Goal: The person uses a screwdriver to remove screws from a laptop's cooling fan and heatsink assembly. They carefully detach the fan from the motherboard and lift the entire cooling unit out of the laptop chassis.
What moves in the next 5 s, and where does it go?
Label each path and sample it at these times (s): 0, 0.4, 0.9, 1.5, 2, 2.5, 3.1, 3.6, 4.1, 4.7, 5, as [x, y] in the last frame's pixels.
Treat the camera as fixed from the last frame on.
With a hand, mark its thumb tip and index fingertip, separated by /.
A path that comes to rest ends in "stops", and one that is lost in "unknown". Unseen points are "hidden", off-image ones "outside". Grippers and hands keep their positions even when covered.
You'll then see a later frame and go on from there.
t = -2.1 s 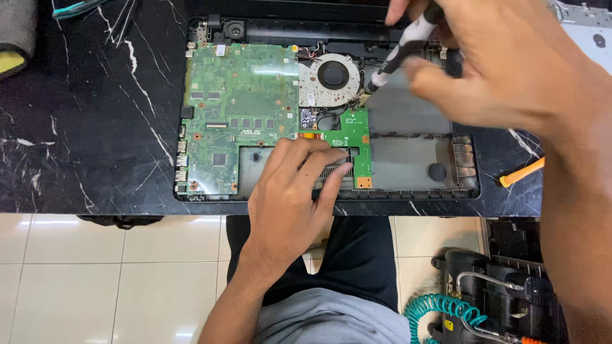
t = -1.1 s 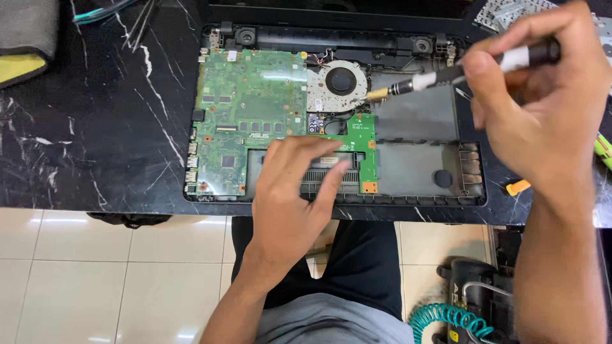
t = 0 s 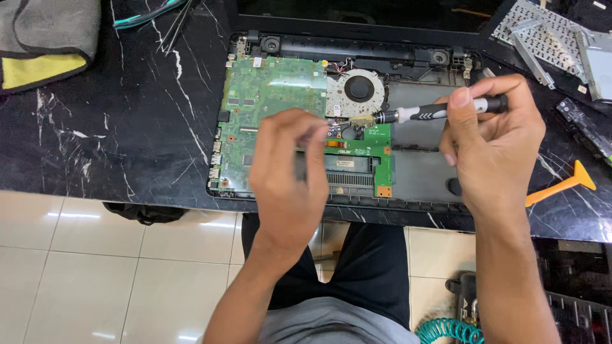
black and white screwdriver: [421, 113] [423, 112] [422, 109] [421, 101] [411, 91] [406, 91] [383, 98] [355, 75] [357, 69] [361, 63] [360, 64]
left hand: [320, 130]/[324, 125] [331, 129]/[335, 121] [318, 131]/[320, 124] [318, 134]/[317, 124] [344, 149]/[330, 116] [357, 163]/[331, 125] stops
right hand: [458, 87]/[472, 100] [451, 88]/[469, 98] [451, 88]/[473, 96] [447, 83]/[465, 89] [415, 83]/[437, 78] [411, 82]/[435, 75] [385, 96]/[391, 77] [347, 48]/[340, 39] [358, 67]/[346, 36] [370, 66]/[343, 40] [356, 61]/[343, 31]

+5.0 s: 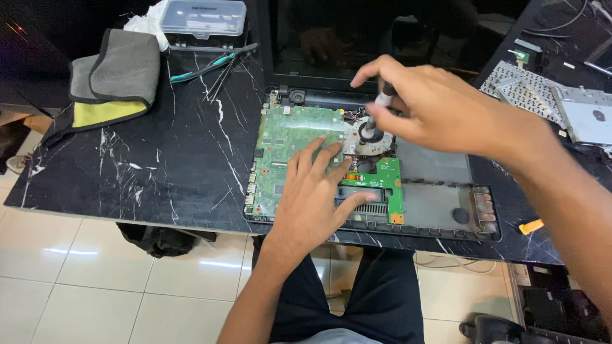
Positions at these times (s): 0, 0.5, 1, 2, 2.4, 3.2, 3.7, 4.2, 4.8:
black and white screwdriver: [375, 115] [377, 123] [380, 116] [381, 119] [378, 124] [420, 121] [446, 144] [431, 147] [437, 147]
left hand: [374, 196]/[349, 162] [375, 197]/[350, 161] [374, 197]/[351, 161] [374, 196]/[350, 161] [374, 195]/[350, 161] [370, 186]/[348, 146] [361, 161]/[365, 154] [366, 154]/[367, 151] [375, 156]/[378, 150]
right hand: [373, 112]/[361, 90] [370, 114]/[374, 99] [395, 118]/[369, 97] [376, 121]/[375, 103] [383, 123]/[372, 104] [426, 114]/[435, 94] [480, 126]/[493, 131] [447, 135]/[463, 137] [459, 140]/[472, 136]

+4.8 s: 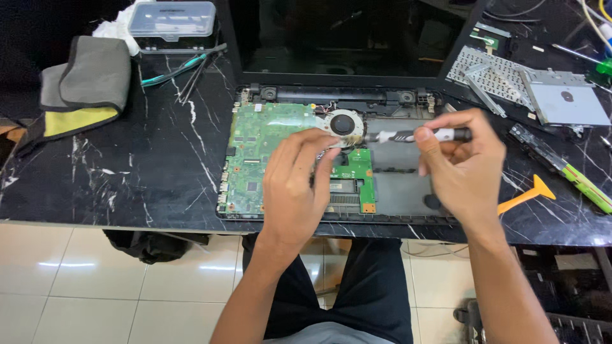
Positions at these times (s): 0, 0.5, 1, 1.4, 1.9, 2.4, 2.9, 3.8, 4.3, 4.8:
black and white screwdriver: [402, 137] [425, 155] [290, 154] [288, 161] [292, 164] [292, 162] [292, 161] [299, 138] [362, 129] [356, 129]
left hand: [336, 149]/[339, 142] [366, 164]/[345, 125] [274, 138]/[295, 148] [279, 143]/[294, 160] [284, 146]/[298, 164] [284, 145]/[300, 162] [286, 145]/[301, 165] [282, 136]/[291, 135] [330, 159]/[300, 124] [319, 172]/[296, 135]
right hand: [421, 128]/[433, 124] [430, 158]/[448, 162] [327, 154]/[329, 147] [329, 170]/[329, 149] [330, 165]/[330, 151] [329, 164]/[330, 150] [334, 159]/[335, 146] [336, 157]/[337, 134] [375, 123]/[394, 110] [358, 124]/[376, 115]

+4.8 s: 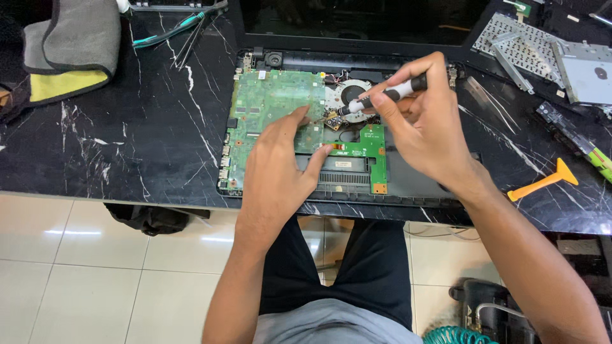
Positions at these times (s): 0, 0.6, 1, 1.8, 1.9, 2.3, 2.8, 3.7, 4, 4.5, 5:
black and white screwdriver: [373, 100] [363, 103] [334, 88] [323, 77] [324, 82] [324, 80] [329, 82] [329, 74] stops
left hand: [329, 148]/[305, 106] [325, 148]/[301, 103] [318, 139]/[294, 100] [298, 137]/[225, 89] [298, 137]/[224, 88] [299, 138]/[225, 90] [297, 137]/[226, 90] [292, 142]/[229, 92] stops
right hand: [376, 95]/[397, 84] [362, 97]/[383, 84] [307, 80]/[344, 68] [330, 65]/[320, 54] [315, 63]/[320, 50] [328, 73]/[313, 51] [316, 78]/[321, 53] [320, 73]/[323, 51] [320, 74]/[323, 50] [340, 83]/[316, 54] [334, 76]/[318, 55]

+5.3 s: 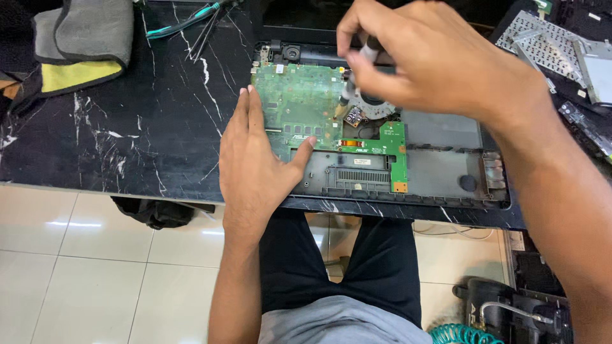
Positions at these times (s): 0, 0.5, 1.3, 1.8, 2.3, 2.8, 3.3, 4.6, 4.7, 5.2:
black and white screwdriver: [356, 73] [355, 76] [412, 64] [436, 106] [431, 109] [412, 110] [407, 110] [459, 108] stops
left hand: [311, 139]/[249, 86] [311, 139]/[253, 90] [325, 132]/[311, 103] [353, 122]/[350, 115] [351, 122]/[352, 120] [372, 132]/[374, 138] [361, 123]/[360, 124] [362, 126]/[367, 93] stops
right hand: [357, 68]/[350, 51] [353, 79]/[353, 51] [421, 43]/[437, 26] [477, 79]/[486, 89] [470, 84]/[477, 97] [454, 85]/[456, 115] [450, 90]/[453, 116] [473, 112]/[503, 119] stops

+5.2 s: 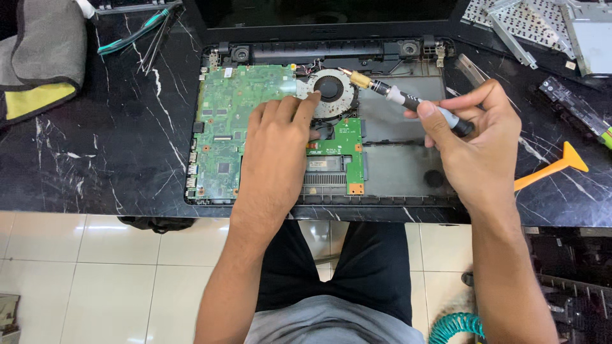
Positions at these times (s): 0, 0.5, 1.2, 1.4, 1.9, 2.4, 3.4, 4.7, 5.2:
black and white screwdriver: [406, 100] [404, 97] [341, 134] [283, 123] [245, 103] [244, 99] [240, 101] [243, 104] [241, 107]
left hand: [309, 129]/[314, 95] [325, 146]/[310, 106] [310, 141]/[329, 124] [255, 145]/[280, 112] [243, 117]/[237, 101] [241, 112]/[235, 95] [279, 111]/[284, 88] [280, 114]/[284, 86] [281, 122]/[284, 88]
right hand: [421, 103]/[450, 110] [422, 98]/[445, 104] [351, 137]/[354, 121] [351, 111]/[344, 101] [298, 64]/[306, 69] [302, 69]/[307, 75] [304, 64]/[309, 68] [306, 64]/[311, 66] [305, 80]/[315, 77]

